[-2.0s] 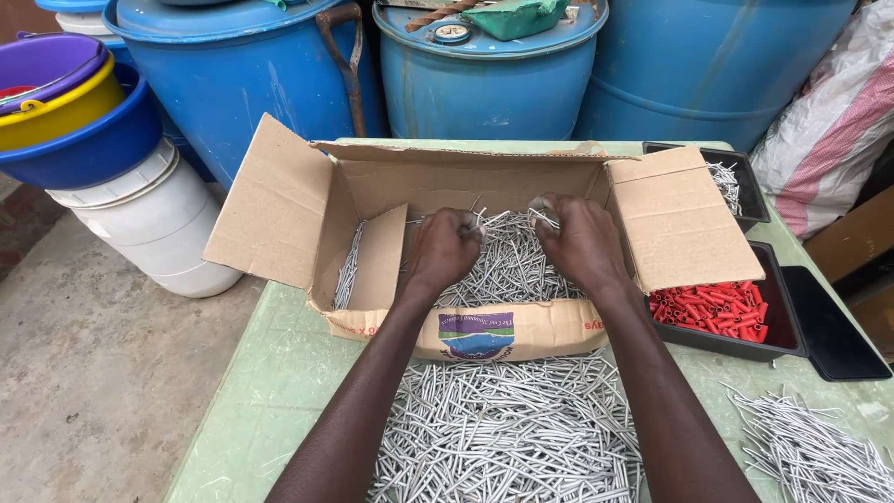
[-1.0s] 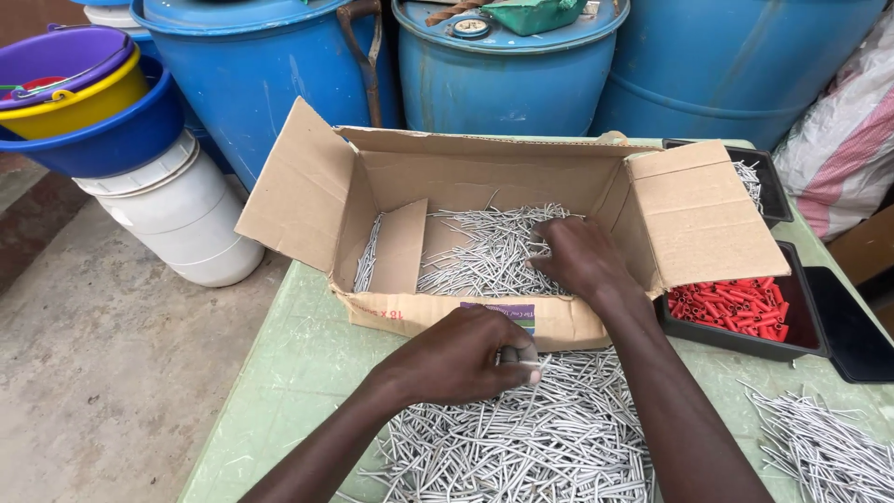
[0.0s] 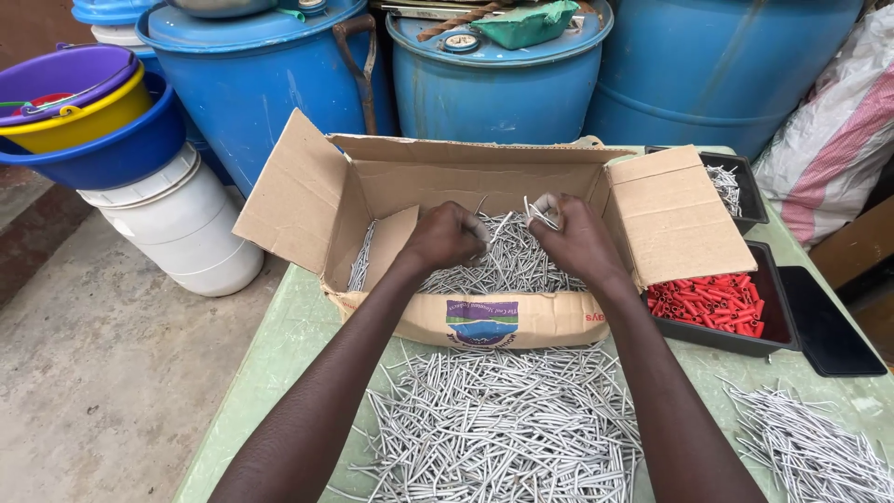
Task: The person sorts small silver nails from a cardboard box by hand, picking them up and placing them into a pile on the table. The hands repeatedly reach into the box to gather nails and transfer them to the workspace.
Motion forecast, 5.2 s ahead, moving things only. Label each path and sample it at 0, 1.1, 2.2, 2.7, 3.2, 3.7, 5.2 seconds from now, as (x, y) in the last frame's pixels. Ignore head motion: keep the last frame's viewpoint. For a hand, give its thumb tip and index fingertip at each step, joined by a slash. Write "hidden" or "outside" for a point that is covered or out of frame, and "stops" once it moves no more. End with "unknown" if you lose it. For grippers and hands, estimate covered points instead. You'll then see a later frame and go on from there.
bunch of silver nails: (541, 214) (540, 212) hidden (579, 218) (555, 224) (580, 213) (547, 206)
left hand: (480, 250)/(492, 244) (497, 218)/(500, 210) (451, 267)/(462, 254) (501, 256)/(508, 249) (494, 255)/(499, 246) (487, 253)/(491, 253) (490, 247)/(497, 248)
right hand: (530, 235)/(530, 231) (518, 223)/(509, 220) (502, 241)/(505, 243) (565, 192)/(566, 207) (543, 237)/(554, 219) (569, 185)/(561, 205) (529, 221)/(530, 222)

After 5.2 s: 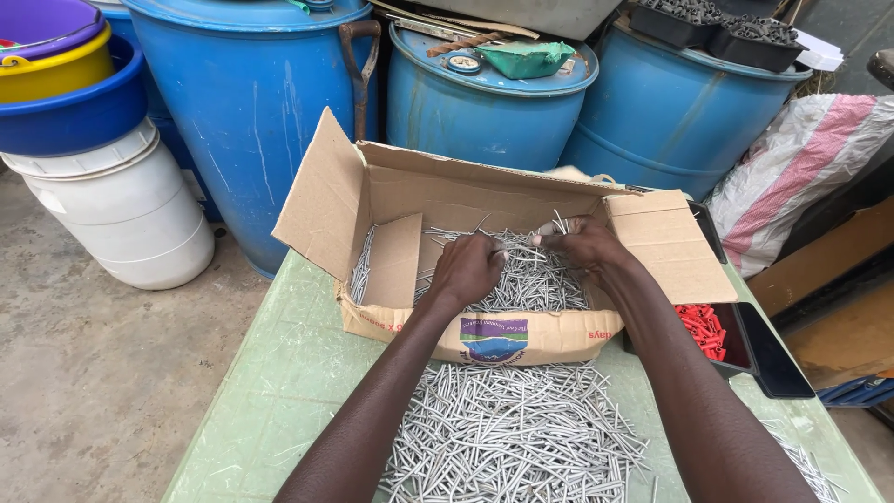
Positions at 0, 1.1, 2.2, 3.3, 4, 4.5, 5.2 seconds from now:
bunch of silver nails: (555, 228) (538, 235) (565, 237) (590, 232) (571, 228) (560, 226) (568, 220)
left hand: (499, 260)/(502, 262) (492, 250)/(489, 252) (502, 257)/(501, 253) (494, 254)/(489, 260) (493, 255)/(492, 264) (491, 253)/(489, 266) (496, 231)/(492, 207)
right hand: (536, 240)/(537, 241) (525, 241)/(524, 252) (553, 216)/(545, 224) (579, 198)/(580, 221) (550, 250)/(559, 242) (555, 239)/(558, 229) (551, 229)/(553, 243)

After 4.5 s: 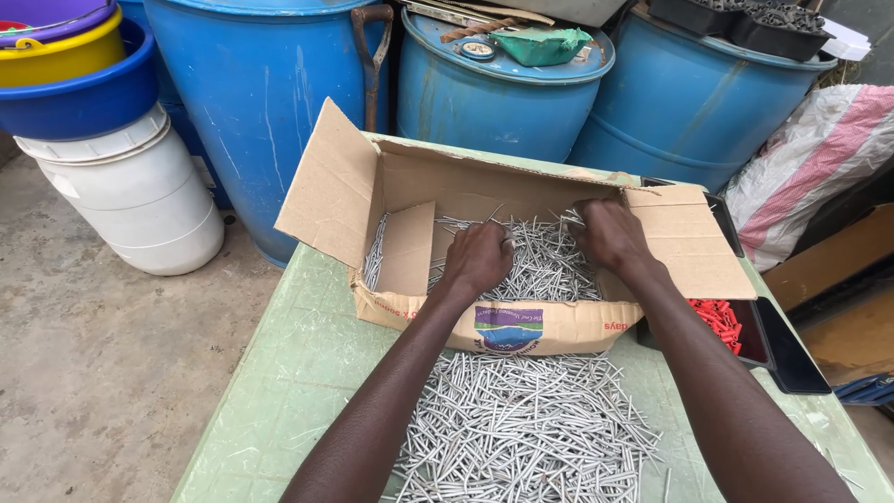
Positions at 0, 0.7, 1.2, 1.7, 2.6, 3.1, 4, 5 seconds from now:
bunch of silver nails: (574, 218) (584, 212) (569, 222) (564, 219) (547, 236) (549, 221) (549, 243) (549, 251)
left hand: (505, 244)/(502, 257) (511, 222)/(507, 198) (529, 242)/(540, 236) (522, 237)/(532, 232) (512, 211)/(526, 224) (515, 223)/(530, 229) (552, 224)/(579, 216) (555, 228)/(556, 201)
right hand: (569, 231)/(572, 221) (566, 221)/(569, 235) (550, 236)/(545, 239) (544, 226)/(540, 232) (547, 207)/(533, 218) (527, 207)/(526, 215) (556, 213)/(542, 206) (557, 222)/(548, 220)

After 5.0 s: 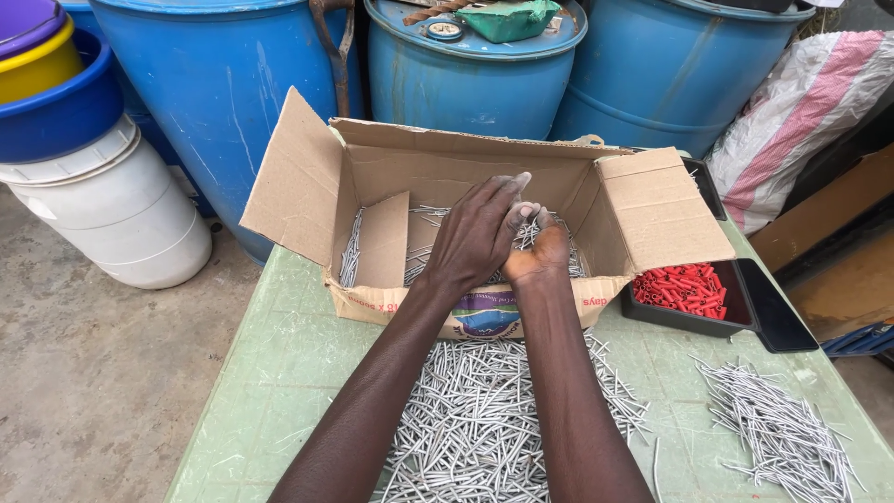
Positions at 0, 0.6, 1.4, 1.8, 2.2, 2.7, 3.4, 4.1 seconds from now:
bunch of silver nails: (529, 231) (563, 218) hidden hidden hidden hidden hidden hidden
left hand: (526, 206)/(527, 179) (502, 188)/(505, 146) (515, 205)/(507, 172) (506, 208)/(505, 171) (479, 200)/(481, 175) (486, 209)/(490, 193) (495, 218)/(497, 194) (509, 210)/(519, 221)
right hand: (535, 200)/(525, 199) (566, 187)/(554, 194) (824, 417)/(783, 368) (840, 421)/(815, 391) (737, 343)/(726, 318) (539, 246)/(548, 230) (541, 228)/(537, 220) (512, 214)/(506, 203)

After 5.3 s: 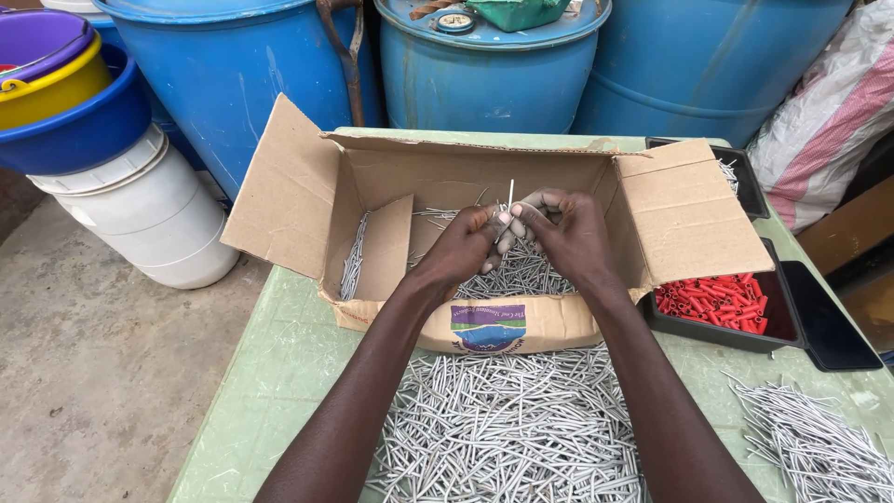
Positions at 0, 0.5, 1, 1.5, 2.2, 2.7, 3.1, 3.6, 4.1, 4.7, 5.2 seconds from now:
small bunch of silver nails: (506, 212) (481, 205) (478, 212) (478, 214) (457, 224) (460, 222) (464, 223) (457, 217) (469, 201) (442, 220) (439, 224)
left hand: (509, 216)/(520, 232) (482, 208)/(503, 211) (474, 214)/(496, 212) (485, 195)/(499, 225) (461, 202)/(467, 203) (471, 195)/(475, 210) (474, 196)/(482, 211) (464, 194)/(478, 204) (488, 192)/(497, 202) (427, 187)/(447, 206) (417, 191)/(436, 200)
right hand: (512, 207)/(509, 210) (553, 184)/(537, 191) (816, 258)/(826, 292) (655, 303)/(667, 308) (560, 235)/(559, 228) (527, 272)/(525, 249) (520, 266)/(518, 248) (506, 229)/(493, 230) (491, 226)/(489, 210) (507, 263)/(502, 247) (512, 238)/(501, 235)

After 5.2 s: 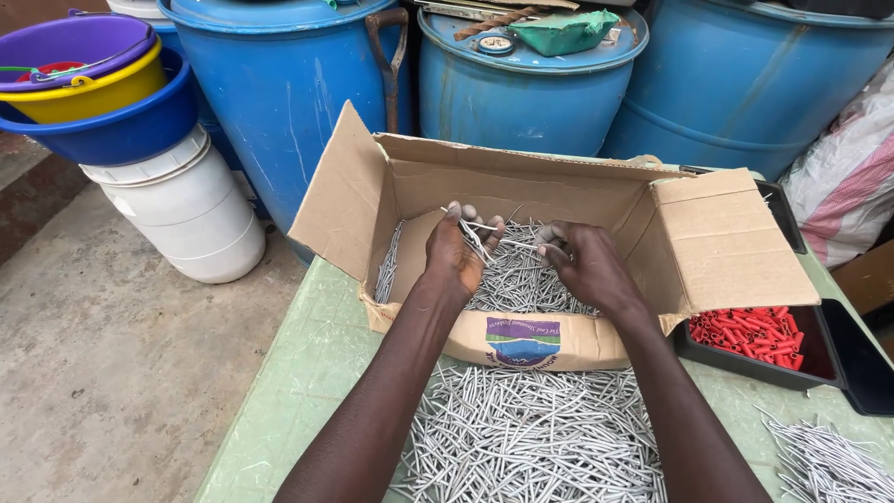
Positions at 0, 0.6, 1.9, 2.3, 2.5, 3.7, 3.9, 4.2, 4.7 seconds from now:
small bunch of silver nails: (472, 236) (467, 232) (469, 240) (462, 239) (472, 244) (480, 213) (471, 209) (475, 211) (466, 208)
few bent silver nails: hidden hidden hidden (516, 228) (524, 219) (517, 245) (518, 240) (518, 228) (509, 210)
left hand: (453, 203)/(471, 212) (437, 200)/(468, 204) (451, 201)/(478, 205) (440, 203)/(462, 202) (465, 202)/(478, 205) (473, 199)/(489, 206) (462, 203)/(478, 203) (464, 198)/(478, 202) (452, 198)/(467, 203)
right hand: (545, 255)/(534, 251) (486, 231)/(478, 234) (517, 272)/(516, 264) (521, 235)/(509, 240) (525, 225)/(516, 238) (509, 254)/(501, 229) (509, 253)/(500, 250) (518, 229)/(514, 241) (525, 224)/(517, 244)

